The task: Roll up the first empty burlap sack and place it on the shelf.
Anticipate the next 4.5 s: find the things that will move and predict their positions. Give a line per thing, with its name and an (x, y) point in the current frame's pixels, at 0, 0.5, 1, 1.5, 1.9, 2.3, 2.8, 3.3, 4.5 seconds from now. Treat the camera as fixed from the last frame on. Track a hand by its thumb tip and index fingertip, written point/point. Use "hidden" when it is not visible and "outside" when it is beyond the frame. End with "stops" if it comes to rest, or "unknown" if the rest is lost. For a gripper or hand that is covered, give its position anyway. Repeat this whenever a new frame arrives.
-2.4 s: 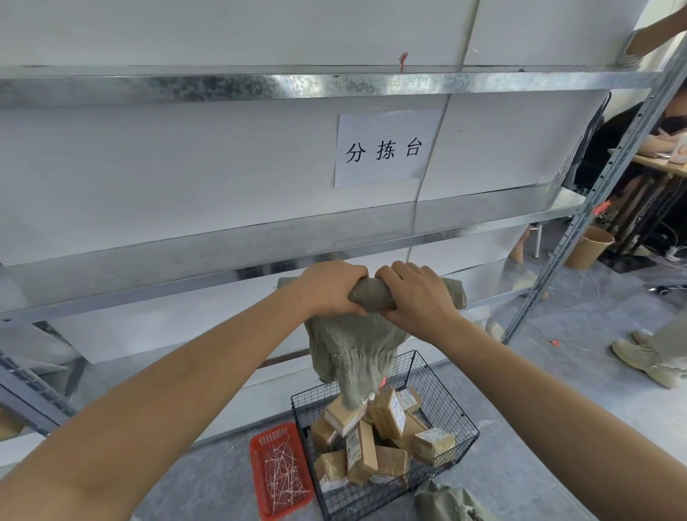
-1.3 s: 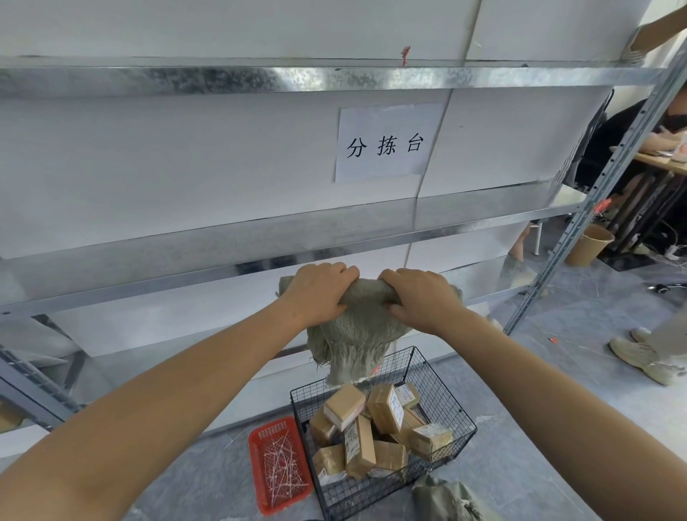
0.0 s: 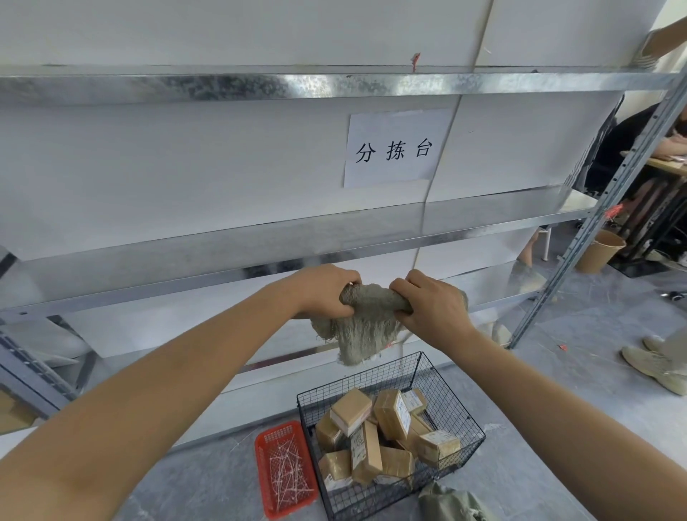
empty green burlap sack: (370, 314) (370, 316) (375, 317) (376, 324) (375, 315) (374, 319) (375, 312) (377, 318) (383, 303)
left hand: (354, 308)/(359, 292) (336, 317)/(350, 284) (355, 329)/(360, 300) (361, 307)/(374, 280) (358, 336)/(365, 303) (337, 317)/(353, 295) (364, 336)/(370, 295) (362, 345)/(367, 293) (346, 312)/(369, 280)
right hand: (400, 321)/(397, 300) (383, 330)/(389, 313) (408, 338)/(405, 312) (390, 327)/(382, 294) (405, 325)/(390, 300) (386, 338)/(384, 309) (402, 336)/(392, 302) (392, 334)/(385, 306) (401, 333)/(398, 303)

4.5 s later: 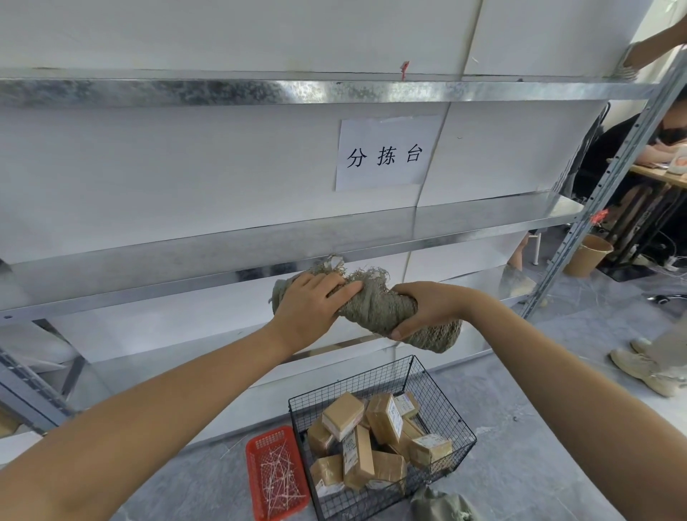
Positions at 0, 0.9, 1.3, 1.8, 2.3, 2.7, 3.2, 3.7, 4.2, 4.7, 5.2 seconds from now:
empty green burlap sack: (370, 305) (439, 331) (508, 349) (602, 358) (624, 314) (626, 273) (603, 240) (524, 203) (492, 204) (489, 205) (499, 196)
left hand: (334, 314)/(356, 283) (412, 347)/(424, 302) (490, 370)/(498, 321) (593, 385)/(594, 334) (623, 328)/(620, 288) (633, 285)/(622, 254) (612, 249)/(600, 227) (522, 204)/(517, 187) (485, 200)/(481, 191) (484, 199)/(477, 191) (499, 197)/(489, 189)
right hand: (388, 335)/(385, 306) (482, 351)/(476, 309) (581, 384)/(565, 338) outside/(670, 346) outside outside/(678, 252) (658, 241)/(641, 219) (559, 200)/(550, 186) (520, 194)/(511, 186) (517, 194)/(510, 187) (525, 196)/(520, 181)

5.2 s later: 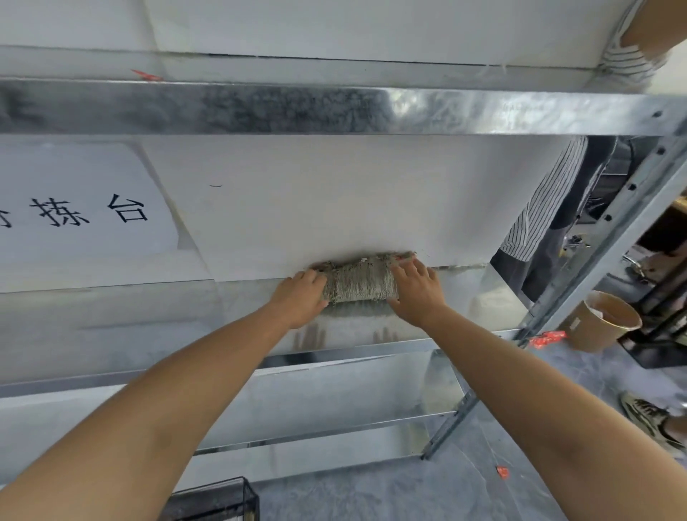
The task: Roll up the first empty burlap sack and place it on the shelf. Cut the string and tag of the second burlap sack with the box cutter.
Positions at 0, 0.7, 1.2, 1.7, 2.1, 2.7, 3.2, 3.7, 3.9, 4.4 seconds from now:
left hand: (327, 296)/(323, 274) outside/(315, 453) outside outside unknown
right hand: (388, 296)/(390, 262) (412, 509)/(420, 428) outside/(372, 504) outside unknown

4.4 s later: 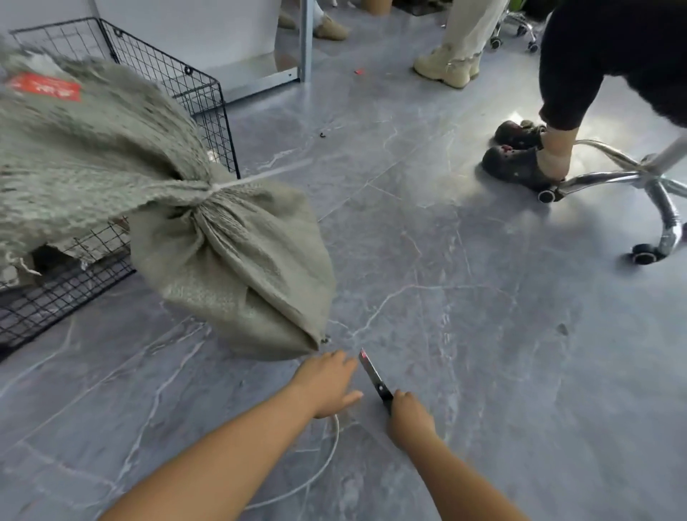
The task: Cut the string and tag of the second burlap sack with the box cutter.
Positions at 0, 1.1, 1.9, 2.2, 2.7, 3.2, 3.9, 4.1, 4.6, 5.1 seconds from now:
filled green burlap sack: (209, 231) (245, 254) (253, 250) (249, 254) (254, 256) (256, 257) (257, 269) (256, 270) (267, 280) (264, 283)
green-handled box cutter: (389, 400) (251, 151) (297, 247) (306, 295) (297, 284) (308, 283) (283, 299) (282, 300) (289, 292) (311, 299)
white zip tie string: (225, 186) (225, 186) (246, 157) (229, 161) (233, 185) (235, 194) (242, 181) (244, 178) (253, 177) (258, 176)
left hand: (361, 387)/(354, 351) (162, 202)/(176, 200) (217, 187)/(231, 149) (215, 194)/(213, 159) (218, 207)/(216, 168) (222, 213)/(226, 173) (237, 210)/(232, 175) (240, 202)/(232, 170) (246, 216)/(238, 189) (251, 216)/(246, 192)
right hand: (395, 413)/(397, 402) (271, 137)/(252, 132) (265, 216)/(269, 228) (259, 253)/(255, 261) (269, 254)/(257, 279) (277, 251)/(266, 278) (278, 263)/(265, 284) (281, 263)/(265, 283) (292, 247)/(262, 274) (278, 266)/(307, 290)

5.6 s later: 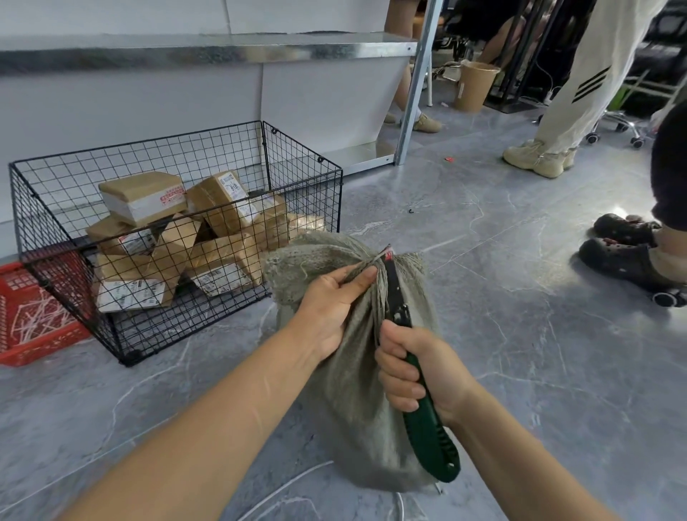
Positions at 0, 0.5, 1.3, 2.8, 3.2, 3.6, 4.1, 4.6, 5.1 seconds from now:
filled green burlap sack: (357, 365) (365, 370) (367, 361) (382, 373) (397, 347) (385, 334) stops
green-handled box cutter: (414, 365) (415, 375) (453, 369) (442, 322) (501, 316) (354, 308) (121, 378) (99, 382) (209, 358)
white zip tie string: (381, 254) (385, 258) (377, 274) (382, 286) (298, 270) (243, 261) (65, 344) (26, 308) (26, 308)
left hand: (377, 270)/(382, 268) (383, 279)/(390, 274) (381, 284)/(380, 274) (373, 271)/(392, 271) (255, 244)/(271, 244) (189, 244)/(193, 240) outside outside (150, 338)/(149, 326)
right hand: (377, 322)/(401, 354) (382, 328)/(401, 359) (403, 332)/(431, 351) (412, 303)/(419, 310) (481, 293)/(488, 301) (317, 256)/(319, 260) (54, 347)/(65, 349) (43, 358)/(43, 364) (161, 329)/(159, 333)

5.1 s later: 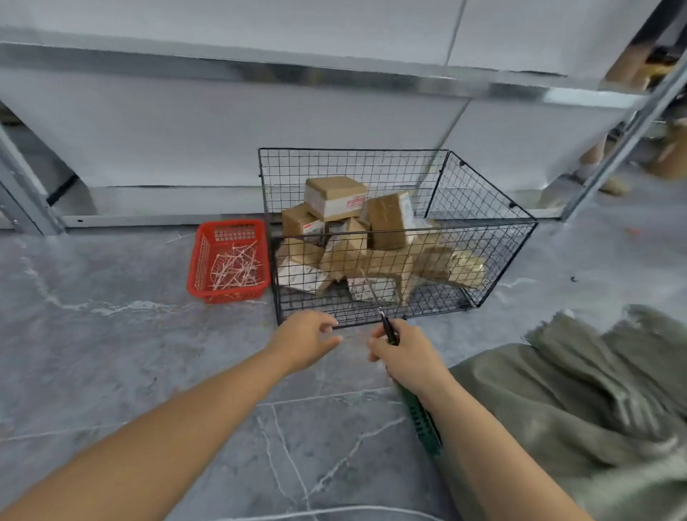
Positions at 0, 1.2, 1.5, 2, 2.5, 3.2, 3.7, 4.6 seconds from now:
filled green burlap sack: (585, 414) (572, 462) (596, 463) (577, 472) (576, 488) (566, 494) (579, 497) (596, 497)
green-handled box cutter: (408, 381) outside outside outside outside outside outside outside
red sack tag: hidden hidden hidden hidden (677, 390) (681, 436) outside outside
left hand: (342, 332)/(337, 319) (594, 377)/(614, 322) (589, 424)/(602, 425) outside outside/(640, 382) (661, 450)/(681, 410) outside outside
right hand: (371, 335)/(370, 338) outside outside outside outside outside outside outside

